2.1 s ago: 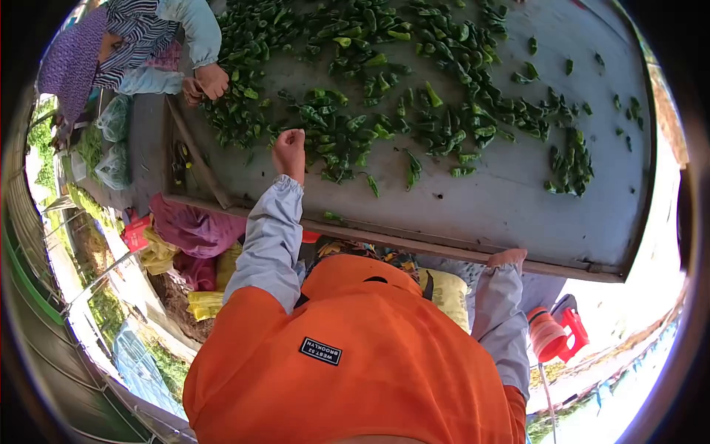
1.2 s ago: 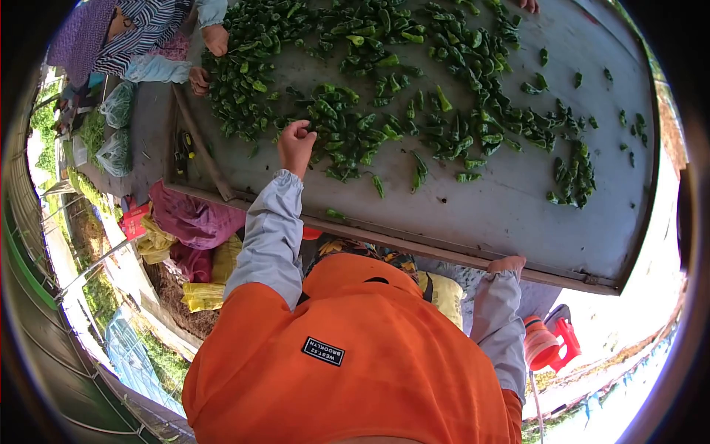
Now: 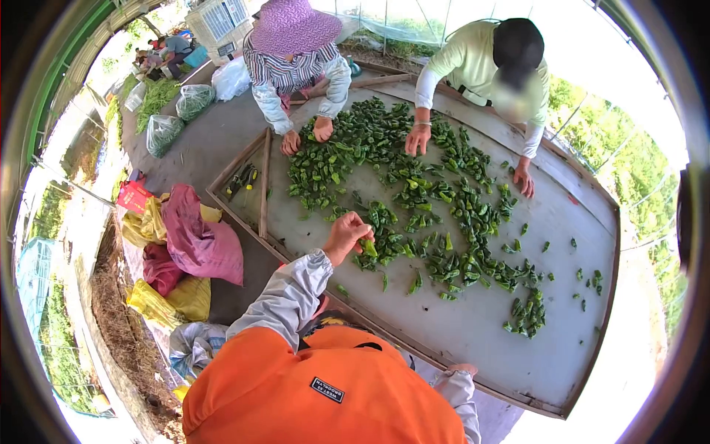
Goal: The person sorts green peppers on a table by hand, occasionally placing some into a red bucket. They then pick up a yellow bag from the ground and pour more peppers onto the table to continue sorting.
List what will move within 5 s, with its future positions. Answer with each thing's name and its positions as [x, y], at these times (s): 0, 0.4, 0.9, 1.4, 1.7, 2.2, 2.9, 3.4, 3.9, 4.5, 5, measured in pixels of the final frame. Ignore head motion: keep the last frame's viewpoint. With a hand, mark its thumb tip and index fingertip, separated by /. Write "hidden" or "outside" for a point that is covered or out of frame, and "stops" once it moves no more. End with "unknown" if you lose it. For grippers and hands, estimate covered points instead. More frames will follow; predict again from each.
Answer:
light green pepper: [368, 248] [336, 261] hidden hidden hidden hidden hidden hidden hidden hidden hidden
left hand: [370, 225]/[364, 225] [328, 240]/[330, 242] [343, 256]/[340, 258] [307, 198]/[307, 200] [293, 164]/[296, 165] [328, 240]/[331, 242] [337, 212]/[340, 212] [277, 250]/[280, 249] [296, 240]/[296, 236] [367, 238]/[373, 229] [333, 236]/[333, 237]
right hand: [469, 361]/[464, 362] [472, 372]/[461, 372] [453, 402]/[442, 400] [440, 372]/[431, 375] [434, 359]/[426, 364] [426, 368]/[422, 374] [420, 371]/[422, 378] [418, 379]/[415, 385] [425, 372]/[422, 377] [412, 373]/[411, 376] [424, 372]/[420, 378]

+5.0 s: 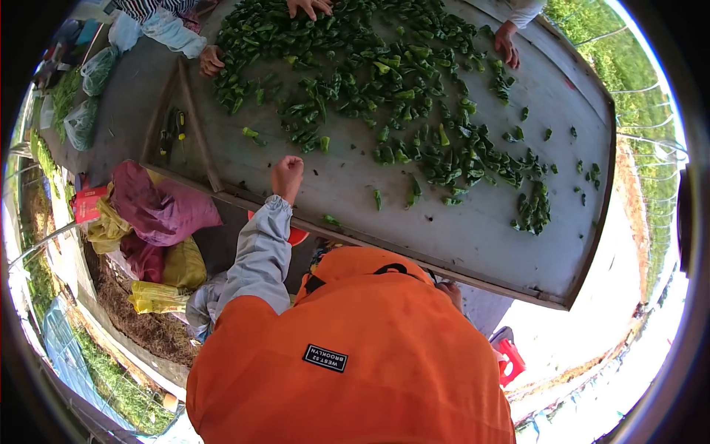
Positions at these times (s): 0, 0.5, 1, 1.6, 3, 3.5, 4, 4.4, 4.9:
slender green pepper: [377, 199] [377, 199] [400, 198] [377, 183] [370, 170] hidden hidden hidden hidden
left hand: [300, 163]/[300, 162] [299, 140]/[288, 129] [399, 202]/[403, 193] [363, 186]/[362, 184] [367, 174]/[371, 172] [332, 135]/[329, 132] [340, 164]/[341, 162] [324, 197]/[325, 193] [303, 249]/[301, 242]
right hand: [440, 285]/[437, 291] [443, 284]/[440, 287] [449, 281]/[446, 285] [466, 280]/[464, 281] [464, 279]/[463, 280] [464, 279]/[463, 281] [462, 278]/[462, 280] [483, 266]/[480, 264] [542, 241]/[541, 242]

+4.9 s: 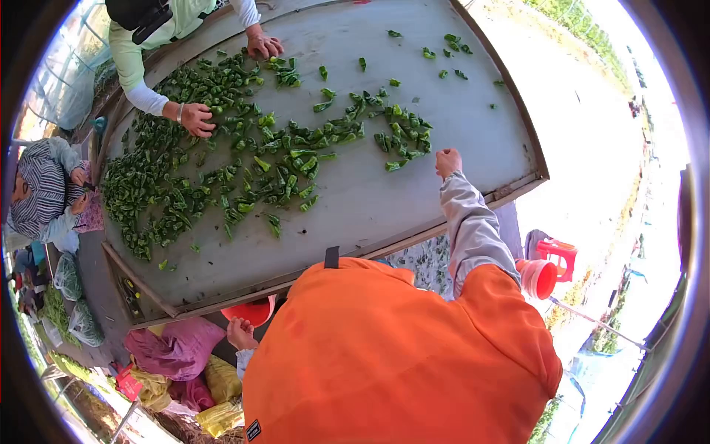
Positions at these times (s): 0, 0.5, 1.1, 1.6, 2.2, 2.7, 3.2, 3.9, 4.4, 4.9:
small heap of green peppers: [406, 133] [396, 132] [277, 140] hidden hidden hidden hidden hidden hidden hidden
left hand: [238, 320]/[235, 316] [251, 319]/[250, 316] [255, 318]/[253, 315] [258, 312]/[257, 310] [268, 314]/[267, 313] [267, 296]/[267, 297] [257, 293]/[267, 297] stops
right hand: [439, 152]/[441, 153] [406, 122]/[423, 122] [288, 139]/[294, 128] [402, 116]/[405, 110] [422, 100]/[420, 95] [503, 148]/[503, 147] [440, 162]/[447, 158] [362, 88]/[377, 87] [229, 137]/[242, 130] [290, 230]/[283, 226]

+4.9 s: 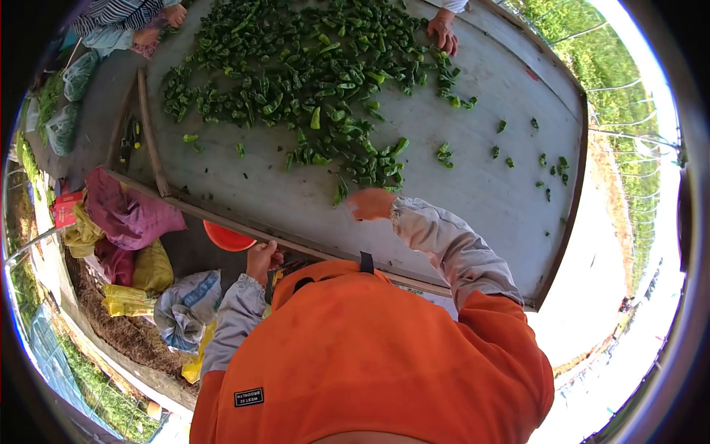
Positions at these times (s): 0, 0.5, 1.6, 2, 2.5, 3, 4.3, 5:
dark green pepper: hidden hidden [307, 83] [262, 112] [258, 169] [283, 190] [294, 225] [294, 226]
left hand: [273, 241]/[277, 250] [253, 236]/[258, 243] [222, 212]/[216, 219] [226, 215]/[216, 222] [266, 178]/[258, 163] [292, 192]/[289, 184] [288, 231]/[290, 227] [288, 231]/[289, 225]
right hand: [357, 212]/[350, 202] [383, 185]/[385, 184] [300, 82]/[301, 84] [267, 110]/[265, 111] [267, 164]/[265, 171] [294, 182]/[294, 188] [309, 217]/[310, 224] [308, 221]/[310, 226]

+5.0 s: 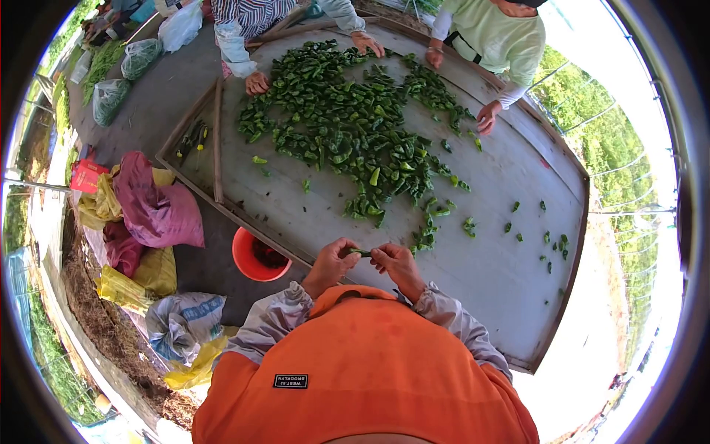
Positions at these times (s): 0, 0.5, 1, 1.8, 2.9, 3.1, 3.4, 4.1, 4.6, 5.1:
dark green pepper: [362, 253] [363, 251] [362, 252] [361, 251] [245, 26] [258, 24] hidden hidden hidden hidden
left hand: [358, 255]/[357, 251] [362, 253]/[361, 249] [363, 254]/[362, 251] [361, 254]/[359, 252] [246, 29]/[251, 28] [259, 24]/[264, 24] [328, 169]/[328, 174] [319, 223]/[320, 226] [239, 43]/[242, 46] [208, 2]/[215, 3]
right hand: [376, 250]/[373, 257] [378, 249]/[376, 256] [380, 251]/[377, 258] [378, 253]/[375, 258] [403, 283]/[399, 287] [407, 286]/[402, 289] [409, 286]/[403, 290] [411, 284]/[406, 288] [433, 307]/[429, 311] [430, 310]/[425, 314]

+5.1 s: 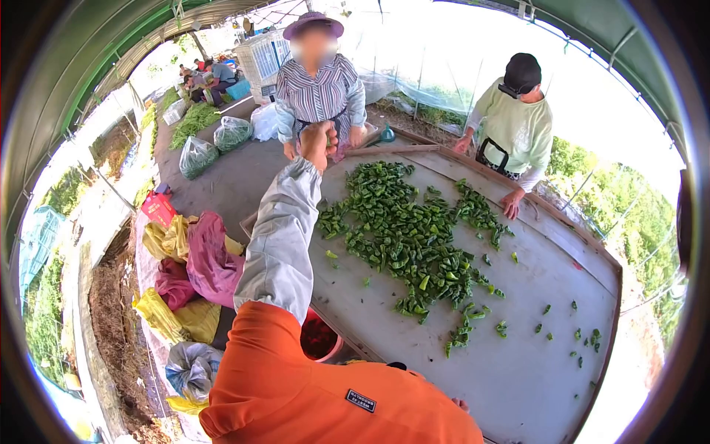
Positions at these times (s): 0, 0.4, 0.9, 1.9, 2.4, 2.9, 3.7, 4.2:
dark green pepper: hidden [323, 168] [336, 224] [331, 193] [308, 44] [331, 178] [332, 254] [332, 293]
left hand: [329, 122]/[332, 124] [324, 153]/[327, 155] [337, 211]/[340, 213] [330, 178]/[335, 180] [305, 31]/[312, 27] [332, 163]/[335, 166] [333, 238]/[338, 241] [333, 281]/[336, 284]
right hand: [457, 398]/[452, 402] [455, 396]/[450, 400] [452, 400]/[448, 403] [451, 400]/[448, 403] [450, 400]/[447, 403] [450, 399]/[448, 403] [456, 329]/[454, 329] [436, 363]/[433, 362]

